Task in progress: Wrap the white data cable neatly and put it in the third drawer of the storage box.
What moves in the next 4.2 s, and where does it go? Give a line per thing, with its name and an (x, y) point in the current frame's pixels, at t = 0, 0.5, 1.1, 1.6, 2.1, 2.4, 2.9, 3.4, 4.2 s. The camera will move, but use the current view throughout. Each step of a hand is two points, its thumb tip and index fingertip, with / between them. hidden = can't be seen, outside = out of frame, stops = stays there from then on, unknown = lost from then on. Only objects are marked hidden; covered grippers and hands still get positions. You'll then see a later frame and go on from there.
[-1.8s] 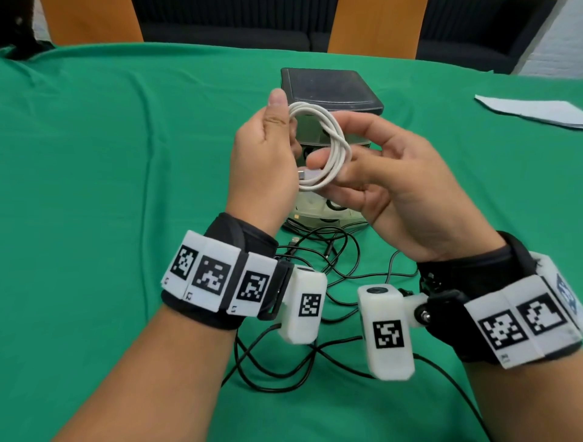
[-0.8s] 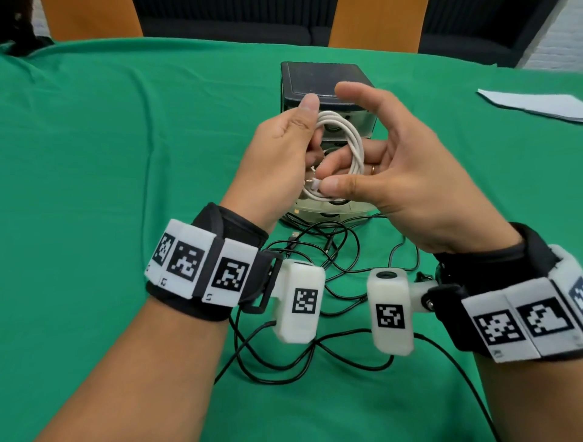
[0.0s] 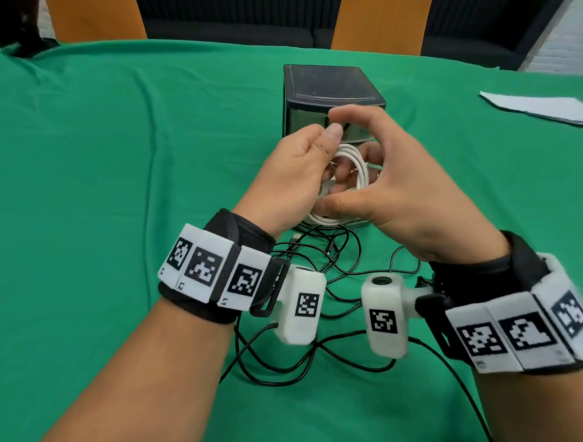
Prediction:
white data cable: (344, 180) (361, 161) (378, 149) (320, 164) (314, 171) (319, 180) stops
left hand: (338, 127)/(335, 164) (330, 122)/(337, 157) (294, 182)/(307, 174) (297, 189)/(308, 185) (296, 188)/(305, 185) (309, 190)/(307, 190) (311, 188)/(306, 187) (311, 168)/(299, 157) (308, 206)/(296, 224)
right hand: (315, 211)/(326, 117) (341, 189)/(348, 137) (359, 165)/(374, 127) (308, 182)/(320, 144) (310, 162)/(315, 146) (324, 153)/(316, 154) (320, 165)/(321, 163) (332, 122)/(331, 131) (330, 212)/(342, 229)

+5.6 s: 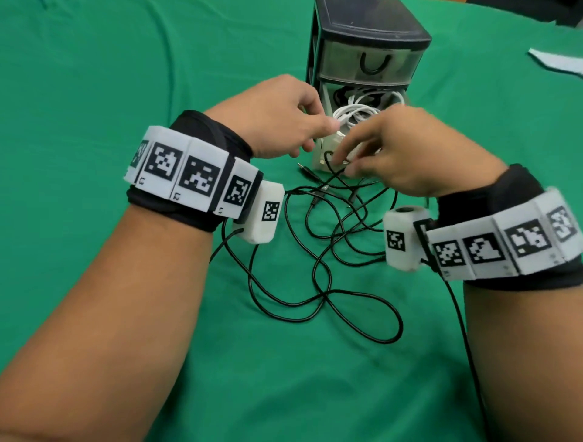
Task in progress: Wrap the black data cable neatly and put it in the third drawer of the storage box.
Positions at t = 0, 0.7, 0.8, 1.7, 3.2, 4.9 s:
black data cable: (342, 214) (342, 214) (342, 214) (342, 214) (342, 214) (339, 196)
thin black cable: (323, 293) (312, 235) (314, 230) (384, 33) hidden (449, 33)
left hand: (345, 118)/(326, 133) (314, 107)/(309, 90) (311, 107)/(306, 80) (374, 63)/(343, 77) unknown
right hand: (347, 168)/(332, 166) (406, 118)/(412, 98) (404, 96)/(414, 65) (391, 49)/(380, 83) unknown

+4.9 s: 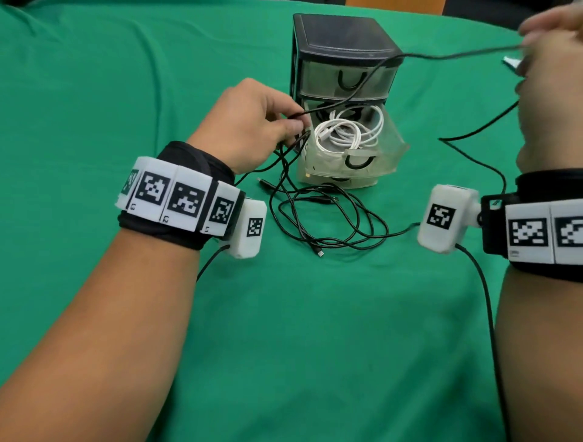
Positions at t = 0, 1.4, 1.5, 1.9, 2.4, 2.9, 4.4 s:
black data cable: (319, 211) (276, 198) (276, 197) (289, 191) (325, 208) (348, 185) (375, 200)
thin black cable: (410, 56) (396, 60) (395, 67) (380, 108) (343, 195) (434, 103) (425, 195)
left hand: (303, 124)/(312, 128) (281, 105)/(266, 147) (273, 93)/(261, 142) (260, 122)/(274, 111) (320, 138)/(333, 104) (292, 137)/(308, 144) (382, 154)/(373, 125)

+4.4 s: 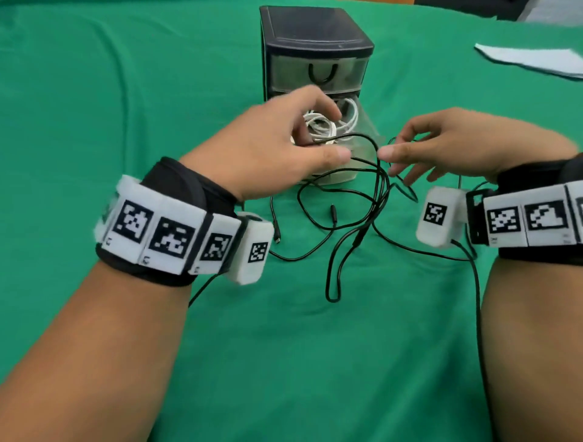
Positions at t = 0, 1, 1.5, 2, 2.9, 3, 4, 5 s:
black data cable: (351, 196) (307, 185) (306, 172) (330, 155) (345, 202) (345, 195) (344, 189) (264, 124)
thin black cable: (401, 187) (458, 114) (316, 223) stops
left hand: (354, 148)/(344, 118) (301, 152)/(307, 150) (310, 116)/(324, 114) (289, 101)/(331, 43) (340, 87)/(294, 123) (343, 81)/(294, 121) (329, 40)/(297, 113) (265, 29)/(265, 111)
right hand: (375, 151)/(394, 162) (480, 9)/(504, 12) (372, 106)/(379, 83) (352, 88)/(342, 85) (316, 114)/(303, 102) (315, 110)/(313, 105) (319, 89)/(318, 115) (270, 112)/(292, 153)

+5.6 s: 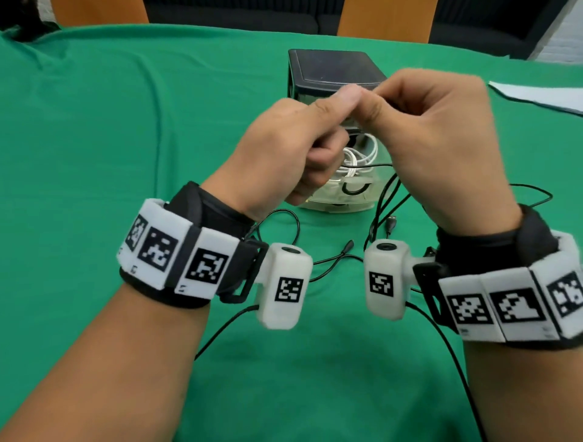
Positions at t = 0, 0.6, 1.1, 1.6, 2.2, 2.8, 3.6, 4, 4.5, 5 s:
black data cable: (383, 196) (263, 96) (307, 145) (347, 125) (266, 99) (259, 97) (325, 144) (290, 108) (273, 81) (329, 152)
left hand: (353, 93)/(301, 158) (257, 11)/(275, 46) (330, 124)/(304, 174) (384, 125)/(324, 174) (278, 41)/(282, 69) (317, 87)/(299, 134) (348, 90)/(297, 179) (317, 75)/(303, 117) (310, 78)/(310, 117) (350, 91)/(316, 192)
right hand: (341, 84)/(355, 124) (267, 171)/(286, 220) (312, 172)/(319, 182) (349, 76)/(353, 102) (273, 168)/(282, 192) (288, 171)/(300, 197) (329, 99)/(318, 106) (293, 153)/(295, 176) (289, 168)/(305, 198) (322, 99)/(339, 96)

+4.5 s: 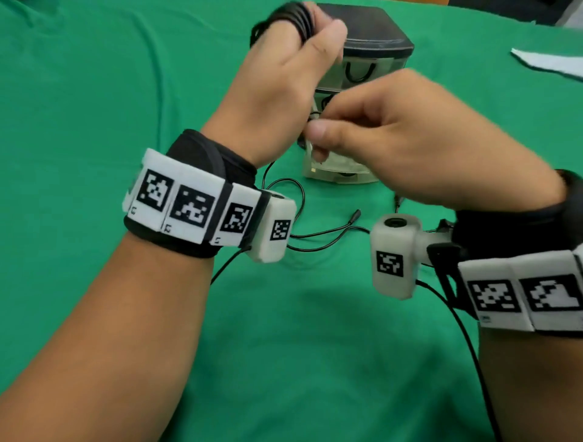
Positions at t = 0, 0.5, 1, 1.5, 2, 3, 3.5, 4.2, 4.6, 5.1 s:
black data cable: (287, 23) (346, 106) (304, 48) (313, 59) (264, 33) (294, 33) (282, 1) (321, 86) (326, 115) (308, 66)
left hand: (328, 22)/(326, 69) (372, 35)/(330, 151) (340, 1)/(325, 85) outside/(331, 29) (307, 18)/(290, 92) outside/(302, 88) outside/(325, 49) (327, 33)/(303, 143) (357, 63)/(306, 150) (349, 10)/(332, 80)
right hand: (302, 124)/(317, 159) (343, 41)/(360, 42) (326, 76)/(315, 111) (302, 130)/(300, 164) (317, 138)/(323, 160) (308, 114)/(304, 140) (291, 153)/(291, 176) (383, 27)/(374, 51) (378, 36)/(365, 67) (313, 118)/(298, 138)

